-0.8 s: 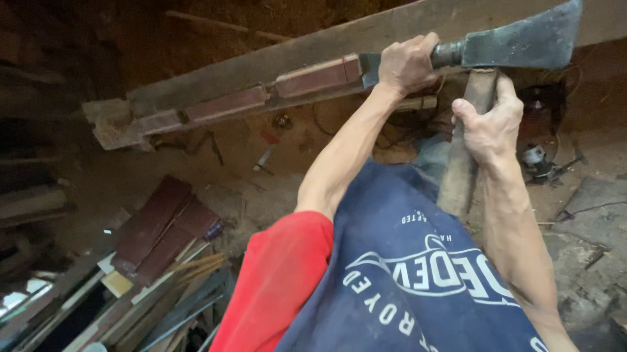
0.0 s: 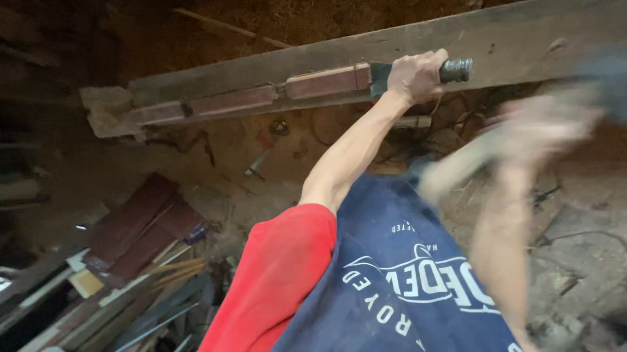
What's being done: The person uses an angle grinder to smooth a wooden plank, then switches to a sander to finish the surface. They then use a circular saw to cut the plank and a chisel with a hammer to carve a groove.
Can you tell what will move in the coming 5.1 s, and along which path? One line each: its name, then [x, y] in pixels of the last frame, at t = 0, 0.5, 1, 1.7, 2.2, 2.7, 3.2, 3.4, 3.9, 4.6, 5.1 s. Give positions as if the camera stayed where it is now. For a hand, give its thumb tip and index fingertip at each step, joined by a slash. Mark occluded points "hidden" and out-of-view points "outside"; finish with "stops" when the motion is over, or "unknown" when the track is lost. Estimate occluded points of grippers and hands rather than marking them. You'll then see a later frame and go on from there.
hatchet with wooden handle: [554, 112] [483, 118] [512, 68] [560, 65] [560, 65] [560, 65] [560, 65] [548, 61] [510, 122] [576, 106] [535, 114]
wide-blade metal chisel: [421, 74] [414, 69] [378, 47] [457, 64] [484, 95] [475, 102] [454, 85] [473, 70] [467, 66] [452, 68] [436, 78]
long reddish notched wooden beam: [250, 97] [250, 97] [250, 97] [250, 97] [307, 91] [317, 77] [306, 82] stops
left hand: [440, 77]/[435, 66] [433, 70]/[435, 59] [405, 35]/[395, 37] [445, 87]/[419, 42] [379, 86]/[374, 61] [399, 83]/[388, 50] [488, 96]/[493, 69] [511, 81]/[522, 57] [510, 64]/[506, 49] [494, 62]/[484, 52] [481, 68]/[470, 53]
right hand: [506, 111]/[527, 93] [472, 122]/[487, 103] [492, 74]/[513, 50] [449, 81]/[452, 63] [469, 102]/[474, 96] [463, 96]/[468, 90] [501, 106]/[513, 87] [528, 101]/[558, 72] [497, 140]/[502, 118] [535, 136]/[558, 112] [504, 140]/[522, 115]

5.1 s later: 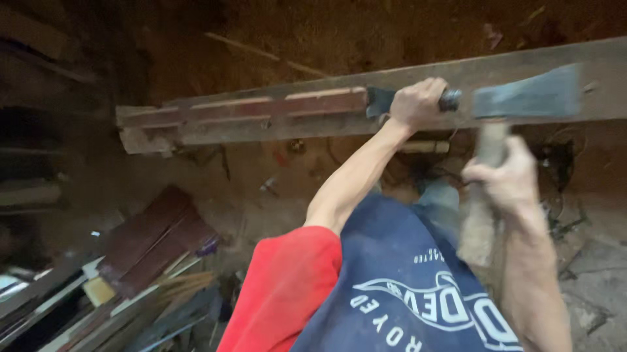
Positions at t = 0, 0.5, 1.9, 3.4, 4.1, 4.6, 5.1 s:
hatchet with wooden handle: [498, 142] [522, 123] [494, 105] [493, 133] stops
wide-blade metal chisel: [413, 102] [408, 90] [380, 100] [387, 143] [371, 142] [394, 108] [388, 140]
long reddish notched wooden beam: [250, 109] [250, 109] [250, 109] [205, 137] [244, 123] [246, 118] [223, 132]
left hand: [456, 95]/[445, 80] [441, 91]/[432, 87] [406, 99]/[405, 91] [339, 115]/[333, 103] [318, 102]/[313, 105] [317, 100]/[314, 102] [248, 107]/[218, 142]
right hand: [470, 165]/[488, 142] [478, 149]/[500, 130] [444, 117]/[467, 83] [394, 162]/[403, 154] [360, 162]/[368, 150] [387, 125]/[381, 119] [377, 162]/[382, 154]

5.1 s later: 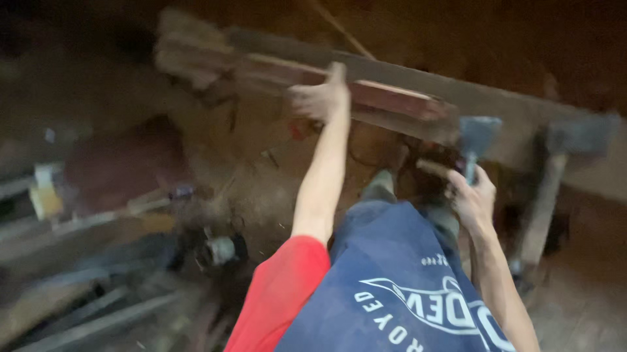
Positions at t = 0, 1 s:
wide-blade metal chisel: [473, 154] [512, 133]
long reddish notched wooden beam: [309, 83] [338, 86]
left hand: [336, 66]/[288, 90] [352, 97]/[341, 67]
right hand: [453, 172]/[459, 166] [475, 150]/[491, 148]

